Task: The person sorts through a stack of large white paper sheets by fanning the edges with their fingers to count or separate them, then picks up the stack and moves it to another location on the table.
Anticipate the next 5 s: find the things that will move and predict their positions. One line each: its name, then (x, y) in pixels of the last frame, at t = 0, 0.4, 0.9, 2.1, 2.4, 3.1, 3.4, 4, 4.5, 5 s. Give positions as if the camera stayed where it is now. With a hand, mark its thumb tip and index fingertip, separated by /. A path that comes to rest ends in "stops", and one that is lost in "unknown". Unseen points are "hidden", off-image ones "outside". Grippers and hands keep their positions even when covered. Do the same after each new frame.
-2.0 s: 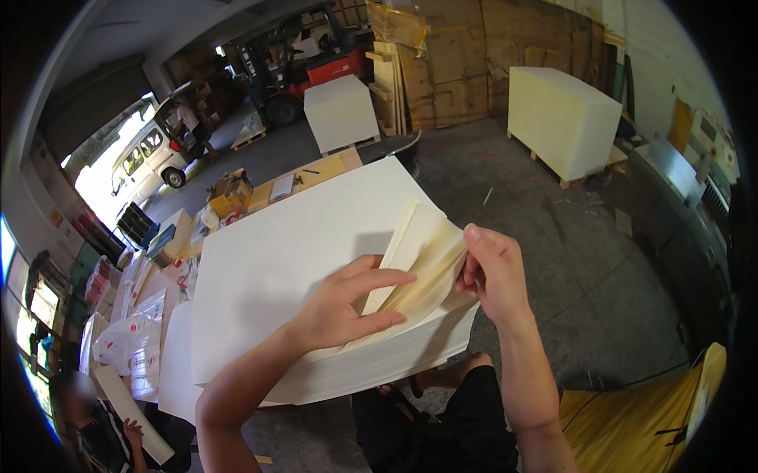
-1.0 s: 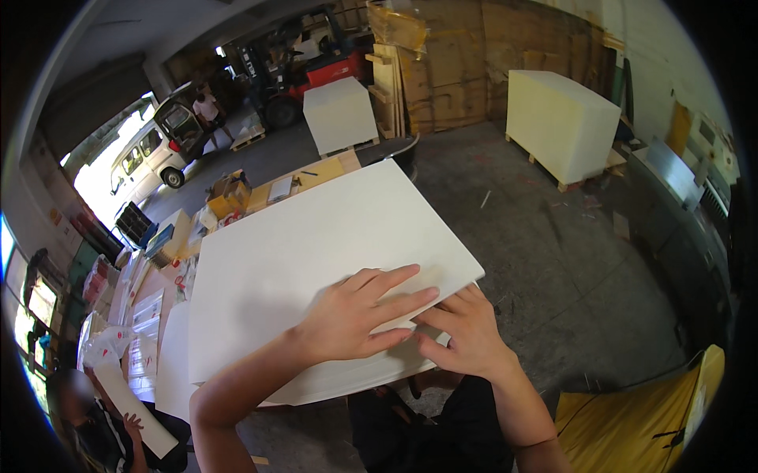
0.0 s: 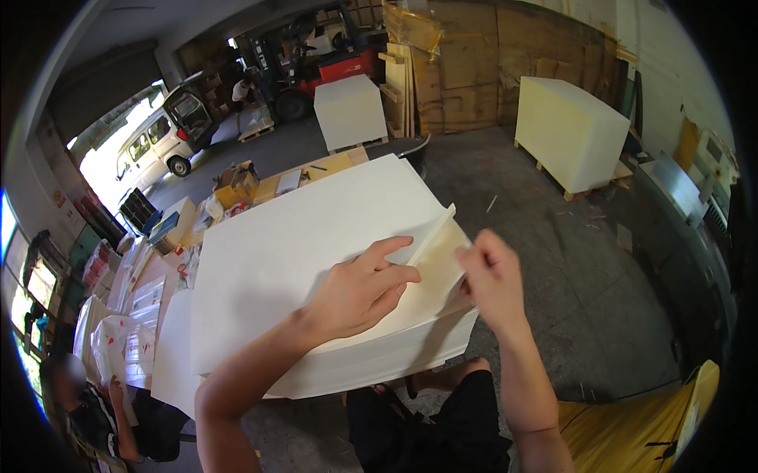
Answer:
left hand: (402, 294)/(418, 278) (413, 327)/(417, 282) (398, 297)/(421, 267) (405, 319)/(417, 277) (402, 311)/(416, 272) (406, 323)/(423, 277) (405, 317)/(424, 275) (412, 304)/(429, 254) (396, 292)/(429, 273) (411, 330)/(430, 273)
right hand: (455, 246)/(473, 270) (467, 237)/(481, 265) (459, 242)/(470, 272) (474, 234)/(480, 266) (473, 239)/(484, 268) (470, 236)/(475, 265) (439, 308)/(446, 292) (448, 315)/(451, 299) (462, 247)/(476, 276) (464, 243)/(480, 274)

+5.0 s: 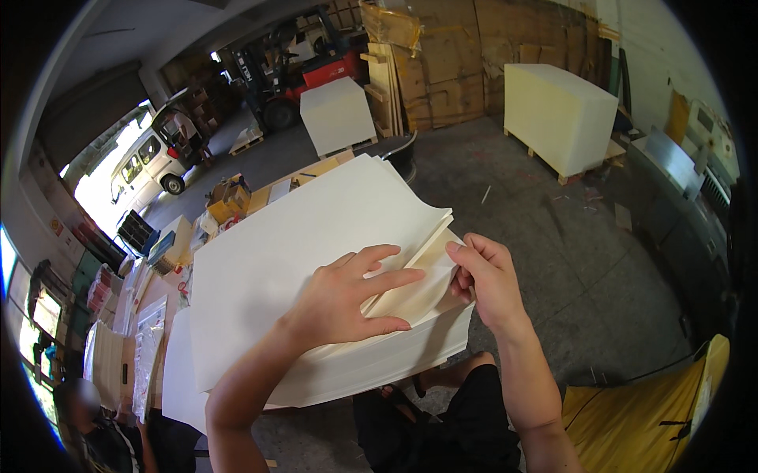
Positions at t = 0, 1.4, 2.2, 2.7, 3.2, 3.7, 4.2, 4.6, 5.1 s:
left hand: (403, 333)/(418, 274) (396, 313)/(416, 277) (404, 323)/(417, 282) (403, 326)/(434, 287) (410, 309)/(426, 256) (392, 292)/(419, 268) (403, 326)/(417, 276) (391, 304)/(417, 270) (402, 325)/(413, 278)
right hand: (450, 242)/(470, 271) (453, 236)/(464, 268) (459, 236)/(464, 265) (422, 329)/(417, 310) (450, 300)/(457, 296) (448, 248)/(465, 275) (458, 238)/(462, 270) (459, 243)/(464, 277) (456, 236)/(463, 267)

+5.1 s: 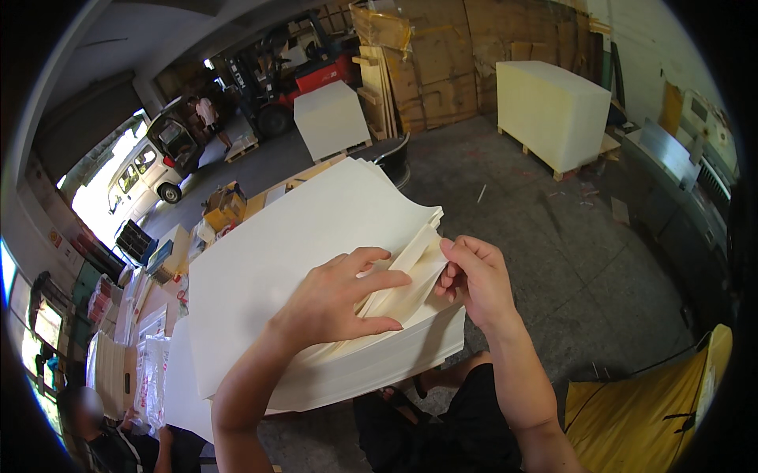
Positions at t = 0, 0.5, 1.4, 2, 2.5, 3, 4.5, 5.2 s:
left hand: (395, 327)/(404, 280) (380, 301)/(407, 275) (395, 320)/(407, 280) (398, 323)/(423, 267) (398, 312)/(410, 258) (396, 299)/(406, 241) (399, 324)/(412, 277) (397, 318)/(412, 280)
right hand: (446, 238)/(454, 269) (442, 244)/(450, 273) (450, 240)/(454, 268) (423, 331)/(404, 309) (424, 323)/(411, 308) (439, 278)/(463, 284) (442, 242)/(450, 272) (445, 243)/(451, 271)

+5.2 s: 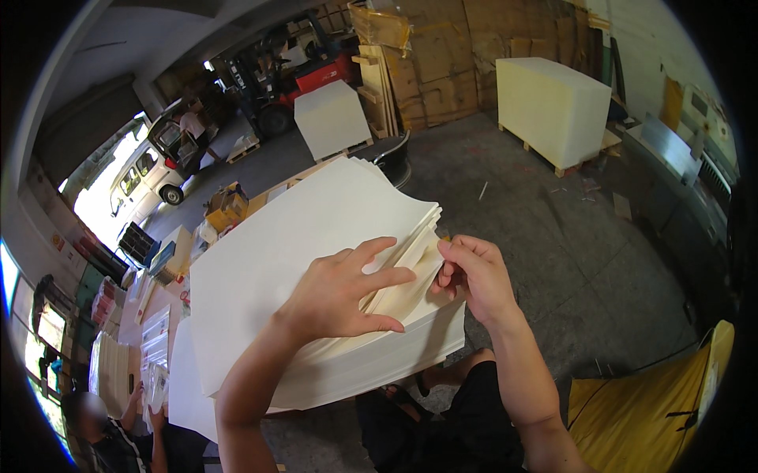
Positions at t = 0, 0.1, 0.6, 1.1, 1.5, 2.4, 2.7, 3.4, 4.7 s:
left hand: (395, 316)/(409, 277) (397, 320)/(408, 278) (388, 303)/(409, 275) (397, 315)/(413, 275) (405, 319)/(428, 257) (396, 314)/(399, 258) (398, 307)/(407, 258) (392, 332)/(406, 279) (384, 307)/(405, 275)
right hand: (442, 240)/(448, 267) (442, 242)/(448, 269) (443, 242)/(448, 269) (436, 297)/(443, 283) (427, 331)/(416, 304) (432, 316)/(423, 293) (460, 292)/(483, 295) (441, 243)/(457, 273) (443, 243)/(453, 274)

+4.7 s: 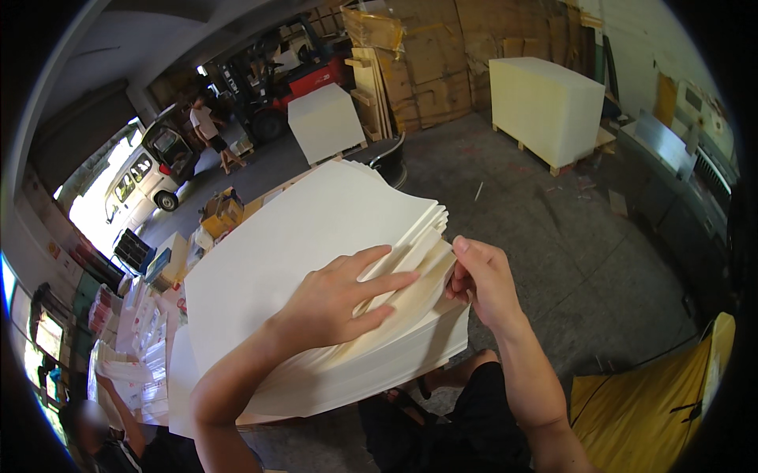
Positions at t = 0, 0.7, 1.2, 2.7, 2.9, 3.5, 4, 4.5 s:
left hand: (388, 312)/(409, 278) (388, 313)/(408, 283) (396, 333)/(410, 289) (391, 301)/(424, 268) (390, 305)/(411, 278) (398, 331)/(416, 277) (384, 313)/(411, 283) (393, 319)/(408, 283)
right hand: (447, 244)/(458, 276) (449, 248)/(460, 276) (455, 249)/(463, 274) (439, 267)/(460, 285) (440, 256)/(462, 281) (450, 247)/(461, 277) (441, 253)/(452, 279) (451, 247)/(459, 277)

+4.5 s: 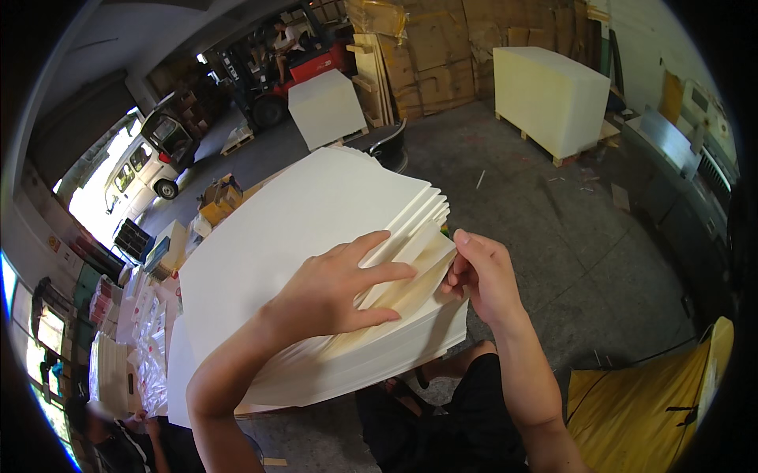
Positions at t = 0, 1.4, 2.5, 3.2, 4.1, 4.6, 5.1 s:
fanned stack of large white paper sheets: (298, 245) (301, 245) (299, 261) (297, 262) (287, 306) (239, 332) (163, 408)
left hand: (390, 310)/(407, 274) (381, 302)/(412, 274) (392, 325)/(412, 265) (238, 390)/(224, 373) (250, 402)/(261, 387) (241, 416)/(226, 392) (203, 470)/(186, 462)
right hand: (452, 236)/(460, 269) (446, 244)/(456, 271) (397, 350)/(391, 311) (392, 351)/(401, 295) (418, 359)/(420, 300) (343, 306)/(356, 285) (196, 383)/(201, 354)

